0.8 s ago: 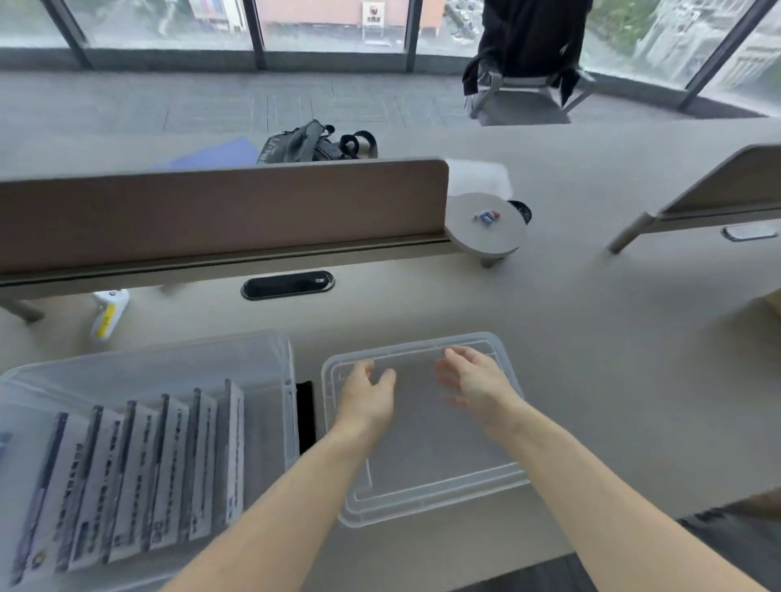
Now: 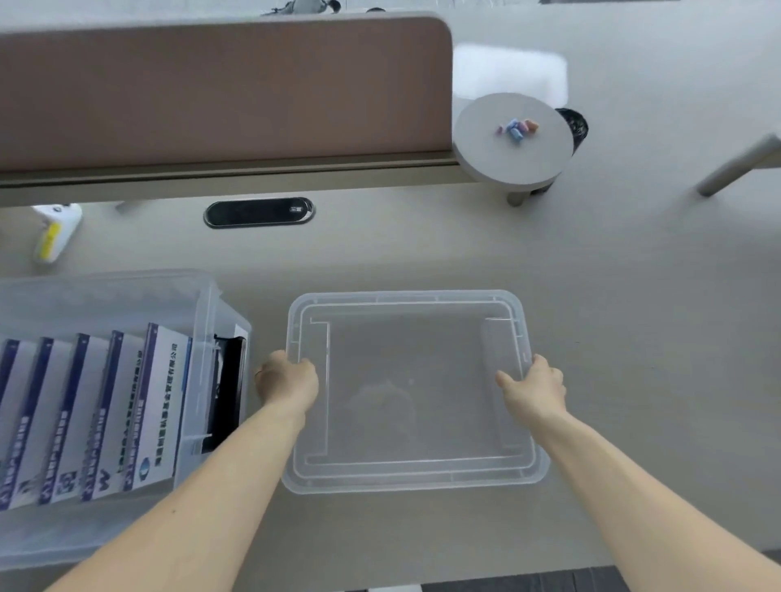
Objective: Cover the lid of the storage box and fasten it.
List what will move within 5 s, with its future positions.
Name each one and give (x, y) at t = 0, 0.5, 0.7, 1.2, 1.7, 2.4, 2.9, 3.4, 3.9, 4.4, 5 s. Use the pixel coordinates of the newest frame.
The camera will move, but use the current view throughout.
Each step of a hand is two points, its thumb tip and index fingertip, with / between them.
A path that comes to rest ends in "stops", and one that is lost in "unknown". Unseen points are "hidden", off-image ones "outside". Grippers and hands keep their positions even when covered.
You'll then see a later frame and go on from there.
clear plastic box lid: (412, 389) (428, 301) (349, 237) outside outside outside (5, 421) outside outside (53, 407) (53, 407)
left hand: (294, 366)/(289, 368) (245, 229)/(270, 246) (13, 139)/(112, 182) outside outside outside outside outside outside outside outside
right hand: (502, 372)/(538, 359) (632, 290)/(575, 296) (626, 235)/(549, 249) (110, 186)/(168, 202) (71, 419)/(141, 331) (165, 408)/(184, 344) (182, 403)/(192, 337) (54, 415)/(86, 343) outside (116, 386)/(194, 387) (151, 379)/(208, 347)

